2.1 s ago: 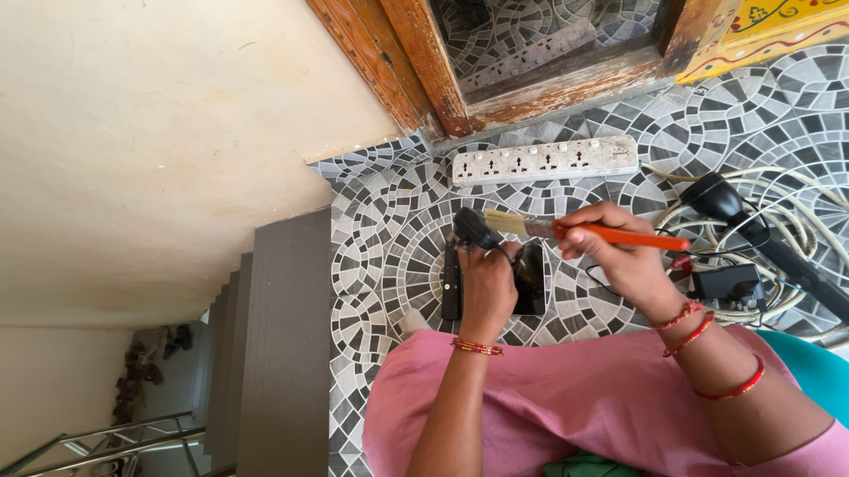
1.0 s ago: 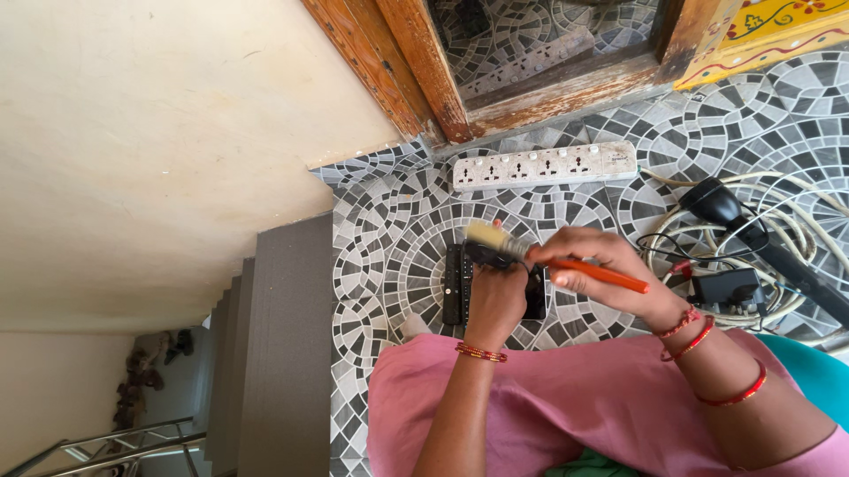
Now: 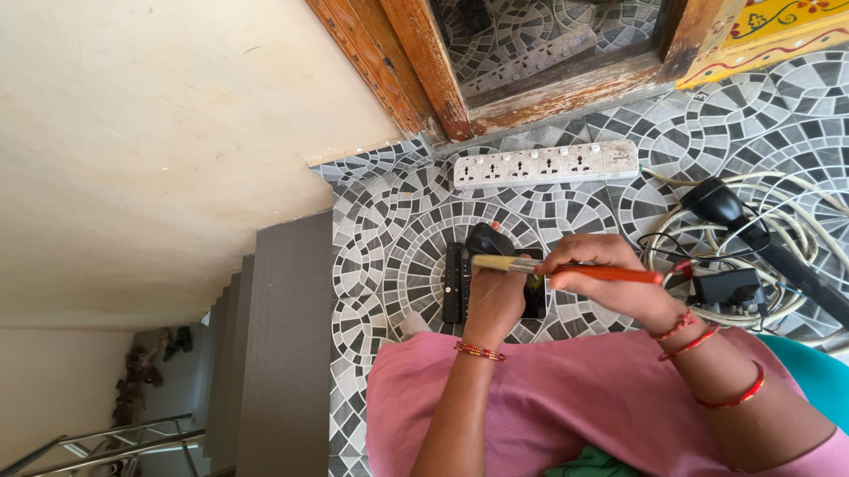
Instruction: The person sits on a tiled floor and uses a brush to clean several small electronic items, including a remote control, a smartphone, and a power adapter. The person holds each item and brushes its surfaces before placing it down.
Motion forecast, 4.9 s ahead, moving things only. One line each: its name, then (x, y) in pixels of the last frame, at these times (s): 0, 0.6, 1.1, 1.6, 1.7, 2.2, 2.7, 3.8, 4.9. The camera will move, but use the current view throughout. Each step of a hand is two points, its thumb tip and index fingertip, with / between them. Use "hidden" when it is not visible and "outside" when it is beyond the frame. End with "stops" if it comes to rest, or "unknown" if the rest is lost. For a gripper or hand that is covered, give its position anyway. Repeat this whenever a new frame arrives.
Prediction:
orange-handled paintbrush: (568, 270) (573, 219) (588, 201) (526, 260) (541, 251) (546, 257) (541, 288) (567, 244) (547, 267)
small black plug adapter with cord: (488, 242) (508, 233) (561, 222) (497, 266) (492, 267) (475, 261) (485, 259) (470, 254) (480, 249)
left hand: (522, 272)/(530, 264) (529, 275)/(541, 266) (534, 269)/(537, 270) (461, 251)/(488, 250) (455, 253)/(477, 252) (441, 246)/(455, 244) (447, 248)/(464, 245) (429, 253)/(450, 241) (448, 250)/(456, 246)
right hand: (559, 281)/(552, 274) (569, 222)/(557, 211) (579, 225)/(587, 192) (519, 291)/(517, 259) (534, 269)/(526, 245) (539, 275)/(531, 259) (528, 297)/(516, 287) (559, 247)/(548, 243) (533, 271)/(527, 256)

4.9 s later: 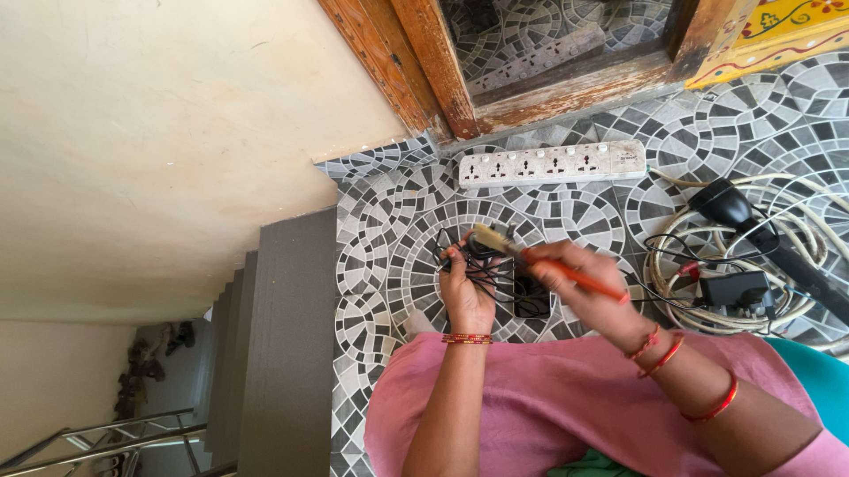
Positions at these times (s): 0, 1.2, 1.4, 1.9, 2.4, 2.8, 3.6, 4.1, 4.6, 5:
orange-handled paintbrush: (550, 266) (563, 270) (574, 258) (568, 262) (554, 279) (539, 275) (547, 284) (584, 264) (575, 267) (577, 250)
small black plug adapter with cord: (483, 248) (482, 254) (478, 248) (489, 260) (475, 254) (509, 235) (524, 244) (496, 227) (477, 227) (476, 228)
left hand: (451, 248)/(459, 244) (447, 249)/(454, 249) (443, 247)/(452, 246) (448, 246)/(463, 243) (436, 255)/(446, 252) (464, 248)/(471, 247) (485, 248)/(491, 244) (452, 242)/(464, 236) (435, 246)/(446, 239) (433, 249)/(445, 241)
right hand: (536, 270)/(531, 255) (549, 266)/(549, 267) (560, 257)/(556, 254) (550, 258)/(551, 255) (533, 284)/(538, 273) (526, 289)/(526, 271) (535, 289)/(528, 279) (562, 269)/(555, 270) (564, 275)/(557, 277) (564, 248)/(556, 250)

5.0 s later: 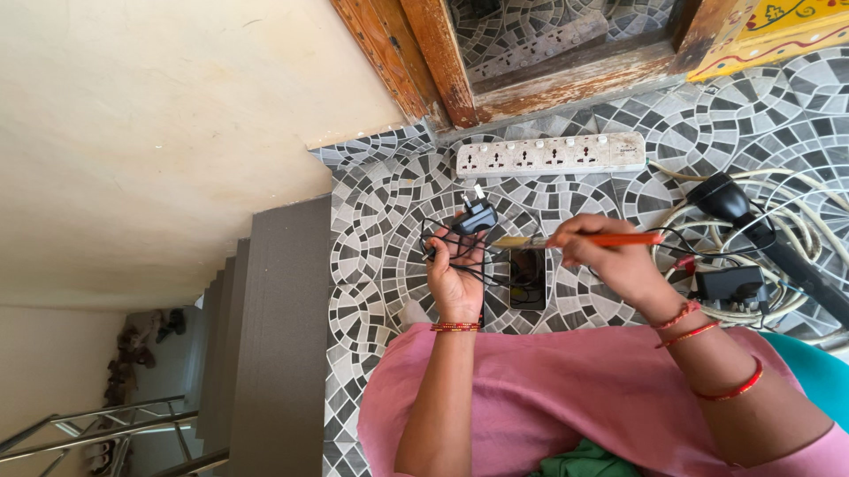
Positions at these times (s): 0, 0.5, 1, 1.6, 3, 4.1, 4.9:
orange-handled paintbrush: (577, 241) (603, 242) (575, 237) (555, 253) (695, 291) (562, 422) (559, 339)
small black plug adapter with cord: (475, 219) (503, 227) (567, 249) (585, 233) (549, 273) stops
boxy black power adapter with cord: (728, 285) (728, 285) (728, 285) (728, 285) hidden hidden (481, 362)
left hand: (432, 239)/(444, 232) (455, 237)/(467, 235) (544, 268)/(545, 269) (570, 293)/(569, 283) (517, 286)/(500, 278) (483, 405)/(485, 395) (490, 356)/(477, 340)
right hand: (564, 239)/(556, 241) (570, 224)/(581, 234) (556, 248)/(558, 225) (554, 256)/(548, 237) (659, 280)/(658, 277) (548, 391)/(524, 415) (551, 342)/(543, 341)

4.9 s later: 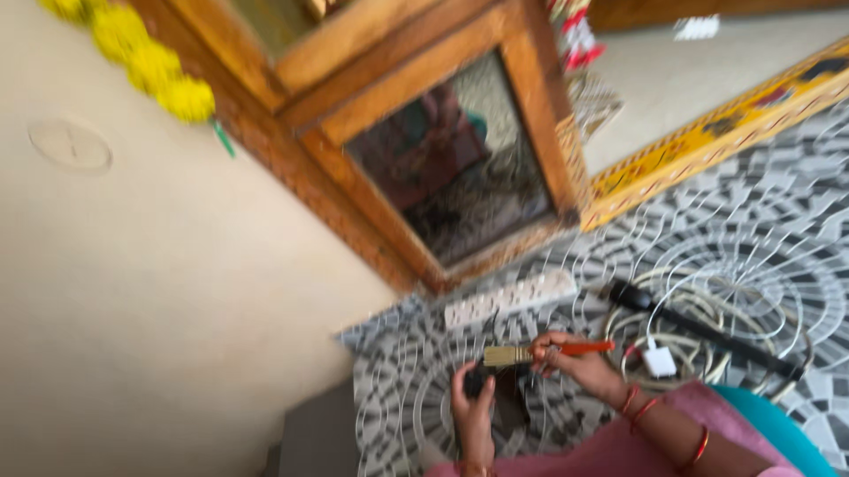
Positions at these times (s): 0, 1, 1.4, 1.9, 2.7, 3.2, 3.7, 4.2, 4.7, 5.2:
orange-handled paintbrush: (548, 351) (555, 318) (549, 325) (539, 331) (566, 289) (575, 287) (560, 274) (556, 291) (652, 228) (628, 245)
boxy black power adapter with cord: (476, 382) (480, 319) (476, 319) (462, 308) (461, 318) (468, 329) (433, 342) (450, 326) (411, 333) (451, 322)
left hand: (490, 380)/(477, 367) (501, 322)/(481, 295) (498, 323)/(477, 295) (451, 309)/(454, 298) (447, 307)/(457, 301) (426, 312)/(455, 313) (384, 327)/(423, 322) (405, 323)/(436, 309) (365, 326)/(385, 320) (422, 305)/(443, 306)
right hand: (541, 355)/(535, 356) (539, 326)/(528, 310) (534, 336)/(521, 322) (525, 339)/(520, 325) (546, 295)/(538, 280) (528, 286)/(500, 285) (538, 272)/(538, 262) (525, 278)/(489, 280) (622, 214)/(603, 219) (587, 221)/(567, 225)

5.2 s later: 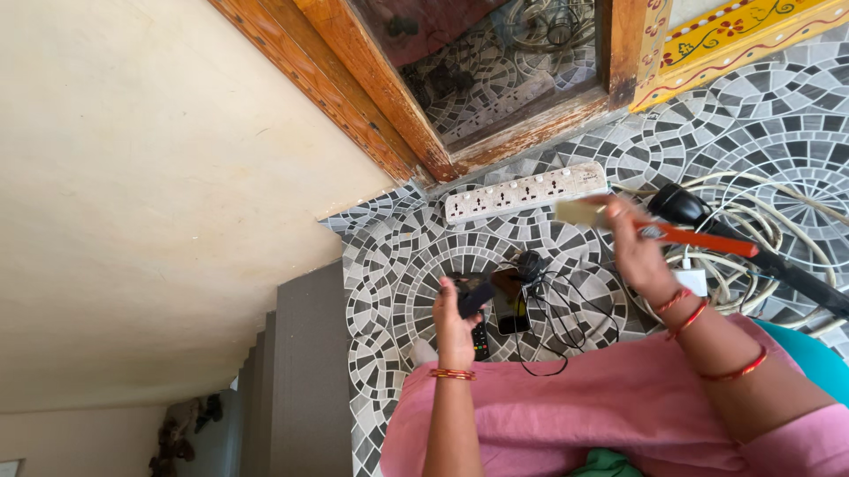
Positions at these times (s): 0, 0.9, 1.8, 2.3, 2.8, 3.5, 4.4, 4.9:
orange-handled paintbrush: (654, 229) (582, 270) (575, 286) (586, 298) (578, 288) (602, 253) (563, 320) (556, 342)
boxy black power adapter with cord: (471, 297) (514, 301) (504, 298) (501, 297) (493, 288) (497, 286) (494, 289) (500, 294)
left hand: (442, 282)/(463, 285) (499, 292)/(513, 283) (527, 306)/(514, 283) (524, 304)/(510, 280) (514, 297)/(497, 277) (513, 292)/(500, 275) (466, 282)/(489, 279) (471, 286)/(490, 280)
right hand: (613, 204)/(592, 209) (533, 277)/(527, 272) (531, 302)/(528, 282) (528, 306)/(525, 288) (535, 287)/(534, 274) (553, 262)/(556, 259) (520, 325)/(514, 306) (522, 344)/(513, 323)

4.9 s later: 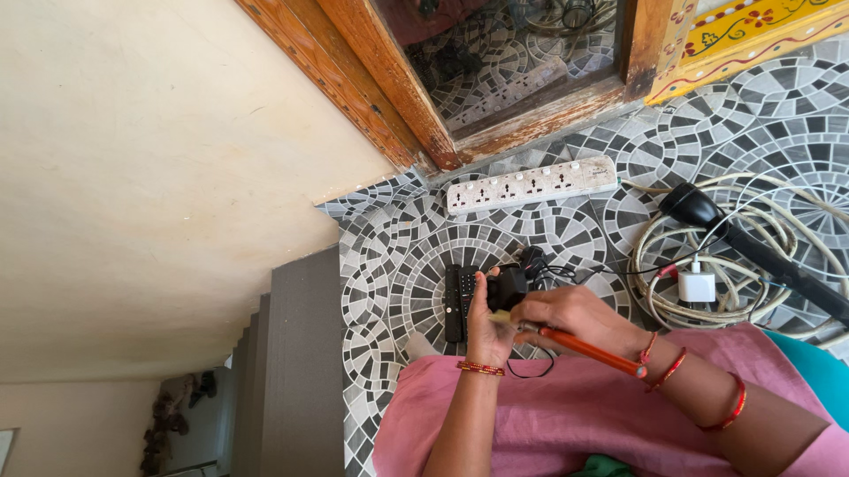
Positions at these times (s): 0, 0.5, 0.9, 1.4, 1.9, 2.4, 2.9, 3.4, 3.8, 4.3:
orange-handled paintbrush: (564, 341) (622, 265) (604, 248) (642, 244) (655, 260) (636, 259) (619, 234) (632, 256) (647, 237) (601, 302)
boxy black power adapter with cord: (505, 288) (505, 289) (489, 289) (457, 288) (619, 345) (526, 340) (482, 324) (538, 362) (526, 344) (510, 321)
left hand: (476, 278)/(496, 273) (477, 271)/(499, 265) (456, 273)/(478, 260) (431, 276)/(437, 266) (580, 326)/(595, 330) (512, 293)/(530, 304) (416, 296)/(411, 264) (544, 314)/(554, 278) (478, 296)/(479, 300) (478, 289)/(445, 256)
right hand: (528, 341)/(519, 319) (564, 257)/(567, 251) (556, 256)/(546, 262) (581, 241)/(583, 237) (584, 255)/(579, 253) (569, 263)/(571, 256) (586, 251)/(599, 251) (569, 274)/(570, 269) (592, 246)/(598, 234) (549, 294)/(563, 289)

